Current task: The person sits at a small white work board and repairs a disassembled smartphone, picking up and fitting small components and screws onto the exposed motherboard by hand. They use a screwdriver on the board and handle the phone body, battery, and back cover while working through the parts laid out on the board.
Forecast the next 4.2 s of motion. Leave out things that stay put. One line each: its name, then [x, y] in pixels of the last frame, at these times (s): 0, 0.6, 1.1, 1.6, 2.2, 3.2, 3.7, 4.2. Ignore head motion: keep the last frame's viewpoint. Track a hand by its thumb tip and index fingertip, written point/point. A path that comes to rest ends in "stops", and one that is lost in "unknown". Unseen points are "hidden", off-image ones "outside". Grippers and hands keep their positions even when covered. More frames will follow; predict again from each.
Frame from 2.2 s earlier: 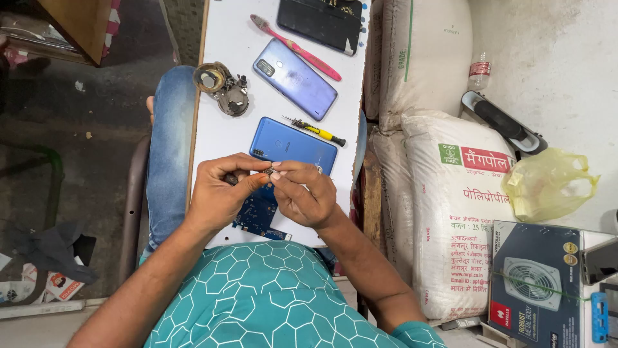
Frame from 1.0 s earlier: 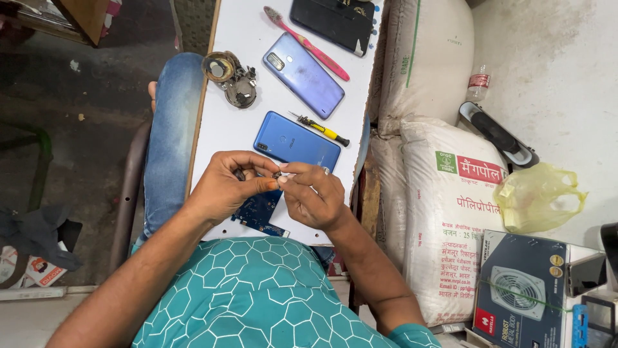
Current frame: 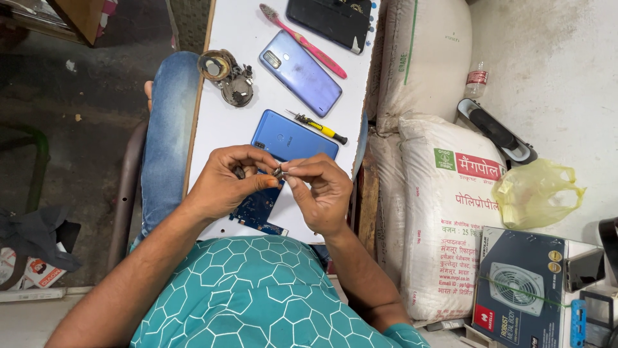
right hand: [291, 178]/[291, 172] [287, 178]/[290, 176] [286, 178]/[288, 177] [284, 181]/[287, 178] [285, 179]/[284, 180] [290, 182]/[295, 175] [299, 176]/[300, 164] [305, 172]/[302, 168]

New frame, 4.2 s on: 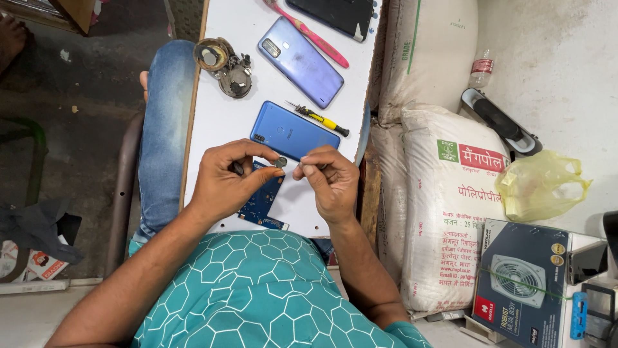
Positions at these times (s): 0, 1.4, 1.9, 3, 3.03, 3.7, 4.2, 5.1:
left hand: [279, 175]/[276, 159] [277, 162]/[276, 150] [276, 171]/[273, 164] [278, 170]/[280, 154] [278, 168]/[280, 152] [276, 162]/[279, 155] stops
right hand: [307, 166]/[304, 162] [300, 170]/[296, 162] [296, 169]/[295, 162] [293, 170]/[291, 164] [294, 169]/[292, 164] [285, 176]/[293, 156] [291, 169]/[293, 155] [291, 174]/[292, 162]

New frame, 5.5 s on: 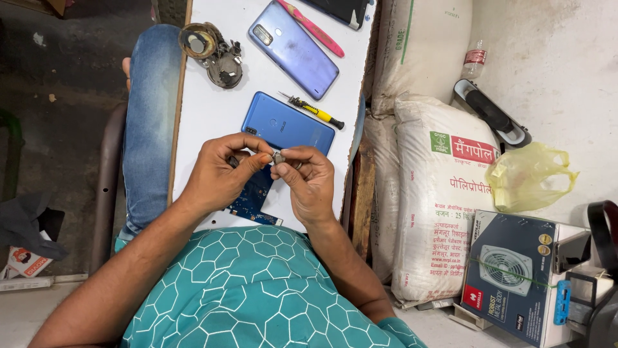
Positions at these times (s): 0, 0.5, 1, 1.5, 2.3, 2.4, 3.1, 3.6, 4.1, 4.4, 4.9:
small gray metal phone component: [278, 158] [275, 124] [275, 128] [292, 127] [303, 137] [308, 140] [312, 143] [310, 138] [306, 138] stops
cluster of round speaker magnets with metal bits: [212, 56] [212, 56] [212, 56] [212, 56] [227, 61] [228, 60] [222, 57] outside outside [240, 1] [245, 6]
left hand: [270, 156]/[273, 152] [275, 122]/[277, 115] [276, 123]/[277, 119] [254, 61]/[255, 45] [253, 57]/[256, 51] [254, 63]/[256, 53] [254, 94]/[218, 50] [261, 20]/outside outside outside outside
right hand: [282, 167]/[285, 153] [277, 133]/[281, 120] [274, 134]/[278, 121] [292, 129]/[296, 118] [303, 140]/[305, 129] [306, 143]/[310, 132] [309, 147]/[313, 134] [306, 143]/[311, 132] [304, 144]/[309, 133] [301, 144]/[304, 132] [299, 144]/[302, 132]

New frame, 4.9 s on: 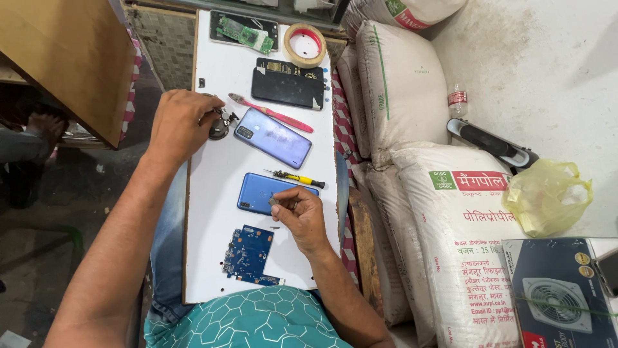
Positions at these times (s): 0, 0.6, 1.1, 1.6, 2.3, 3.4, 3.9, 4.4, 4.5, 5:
small round silver component: hidden hidden hidden hidden [224, 114] [229, 109] [233, 108] [232, 163] [240, 186] [262, 207]
left hand: [226, 107]/[231, 95] [234, 112]/[238, 94] [235, 86]/[233, 80] [226, 104]/[229, 100] [224, 106]/[226, 101] [233, 100]/[231, 96] [238, 99]/[232, 93] [227, 155]/[231, 147] [236, 180]/[238, 170] [256, 206]/[265, 198]

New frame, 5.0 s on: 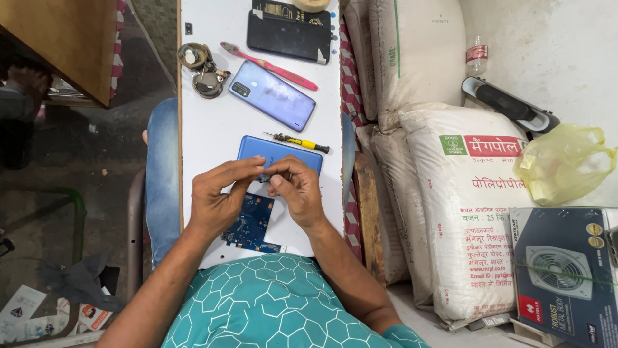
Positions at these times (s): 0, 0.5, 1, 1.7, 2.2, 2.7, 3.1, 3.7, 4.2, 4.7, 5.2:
small gray metal phone component: [267, 178] [262, 183] [258, 184] [256, 179] [249, 185] [256, 181] [259, 177] [258, 180] [262, 176] [258, 184] [252, 188]
small round silver component: [261, 176] [255, 175] [250, 175] [248, 178] [242, 182] [250, 173] [254, 170] [252, 170] [255, 172] [255, 182] [248, 185]
left hand: [254, 174]/[264, 166] [254, 181]/[249, 149] [253, 181]/[253, 164] [253, 181]/[247, 168] [241, 180]/[241, 169] [234, 177]/[232, 161] [196, 111]/[184, 93] [202, 69]/[195, 60] [250, 178]/[252, 166] [249, 185]/[249, 182] [241, 185]/[240, 184]
right hand: [274, 177]/[266, 173] [261, 188]/[264, 179] [257, 186]/[259, 179] [259, 182]/[254, 178] [254, 187]/[249, 183] [257, 185]/[256, 179] [259, 180]/[259, 174] [259, 182]/[259, 176] [264, 182]/[264, 177] [265, 185]/[263, 185] [255, 192]/[259, 191]

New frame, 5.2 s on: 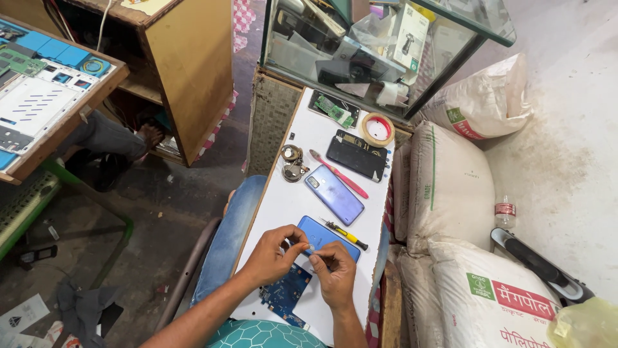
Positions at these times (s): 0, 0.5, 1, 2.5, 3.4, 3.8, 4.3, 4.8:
left hand: [307, 245]/[304, 245] [309, 247]/[311, 235] [308, 249]/[305, 249] [310, 246]/[309, 243] [306, 244]/[301, 232] [313, 258]/[309, 250] [309, 249]/[308, 248] [311, 241]/[312, 247]

